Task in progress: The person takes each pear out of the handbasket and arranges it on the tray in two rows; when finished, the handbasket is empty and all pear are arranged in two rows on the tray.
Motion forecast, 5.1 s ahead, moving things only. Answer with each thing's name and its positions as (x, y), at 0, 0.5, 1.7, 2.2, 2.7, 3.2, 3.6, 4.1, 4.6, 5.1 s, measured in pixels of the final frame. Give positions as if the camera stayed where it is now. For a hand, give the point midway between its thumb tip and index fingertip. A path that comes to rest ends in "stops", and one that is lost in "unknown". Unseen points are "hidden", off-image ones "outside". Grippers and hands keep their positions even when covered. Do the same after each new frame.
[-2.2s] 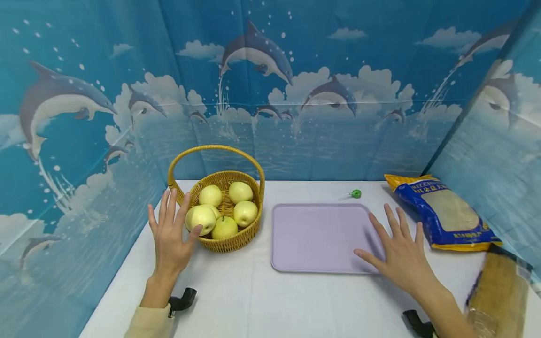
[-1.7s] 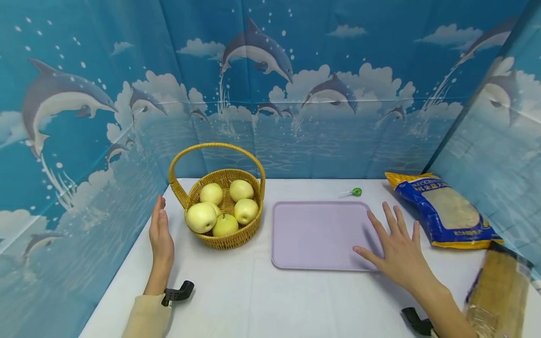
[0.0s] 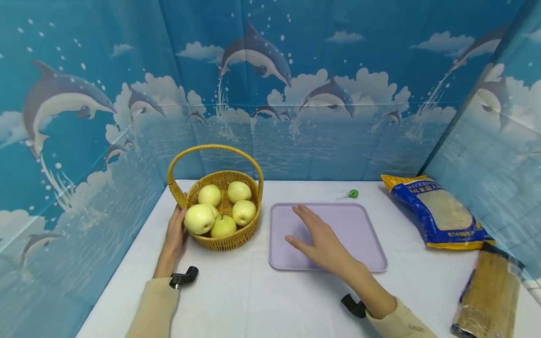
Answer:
pale yellow pear: (200, 220) (200, 220) (197, 219) (200, 215) (221, 213) (252, 205) (278, 195) (282, 209) (282, 213) (283, 215)
right hand: (298, 223) (254, 220) (200, 218) (203, 216) (222, 212) (255, 203) (281, 193) (287, 207) stops

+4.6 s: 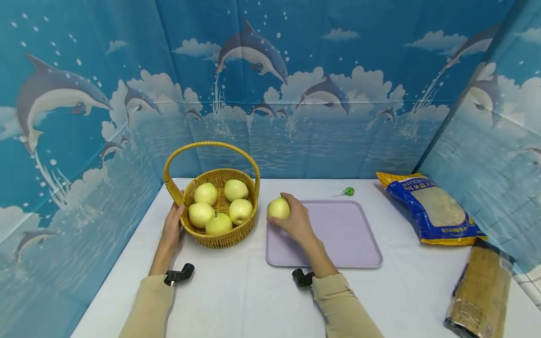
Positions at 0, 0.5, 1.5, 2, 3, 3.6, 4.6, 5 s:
pale yellow pear: (201, 215) (201, 215) (201, 215) (201, 215) (201, 215) (198, 216) (198, 208) (205, 199)
right hand: (283, 205) (285, 202) (254, 207) (237, 199) (209, 205) (205, 209) (204, 203) (210, 195)

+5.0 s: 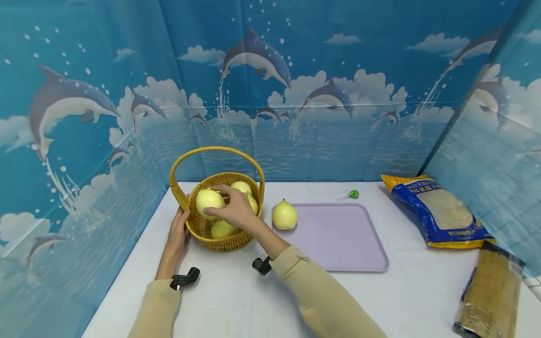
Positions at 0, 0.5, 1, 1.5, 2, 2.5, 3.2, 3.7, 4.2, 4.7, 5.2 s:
pale yellow pear: (211, 204) (223, 203) (254, 199) (301, 190) (321, 202) (320, 208) stops
right hand: (216, 199) (230, 199) (262, 195) (310, 185) (328, 196) (328, 203) (333, 191) (326, 183) (288, 195) (244, 215) (232, 222)

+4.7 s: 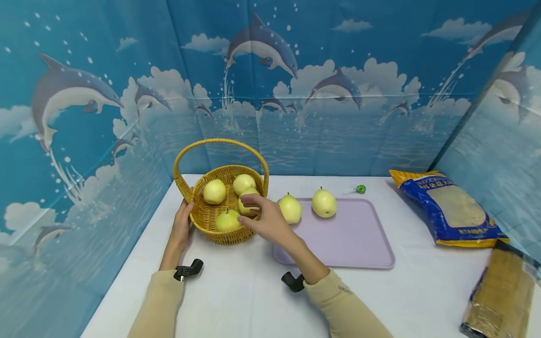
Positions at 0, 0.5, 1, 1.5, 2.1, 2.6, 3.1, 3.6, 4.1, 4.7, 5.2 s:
yellow-green pear: (228, 222) (228, 222) (223, 220) (219, 218) (221, 214) (229, 209) (262, 208) (294, 208) (332, 194) (360, 203) (360, 201)
right hand: (247, 208) (235, 215) (228, 217) (225, 217) (225, 210) (235, 205) (267, 206) (301, 204) (341, 186) (369, 198) (372, 197)

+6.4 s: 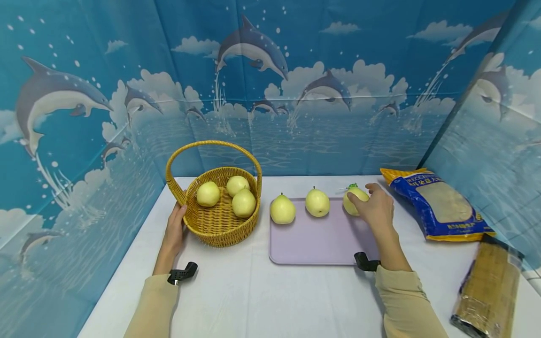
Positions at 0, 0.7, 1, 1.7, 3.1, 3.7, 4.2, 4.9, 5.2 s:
pale yellow pear: (243, 203) (243, 203) (243, 203) (243, 203) (241, 203) (228, 208) (224, 209) (250, 223) (276, 236)
right hand: (367, 191) (330, 191) (311, 198) (286, 209) (240, 198) (233, 208) (228, 207) (254, 219) (279, 233)

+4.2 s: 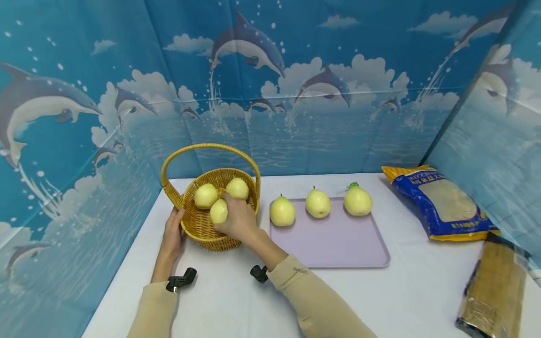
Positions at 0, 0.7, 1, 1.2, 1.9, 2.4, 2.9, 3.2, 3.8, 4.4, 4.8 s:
pale yellow pear: (222, 212) (249, 227) (276, 240) (284, 245) (284, 246) (288, 246) (290, 247) (284, 248) (288, 248) (284, 251) (284, 251)
right hand: (226, 210) (253, 223) (279, 237) (288, 242) (289, 244) (294, 240) (295, 243) (291, 248) (297, 243) (283, 226) (267, 217)

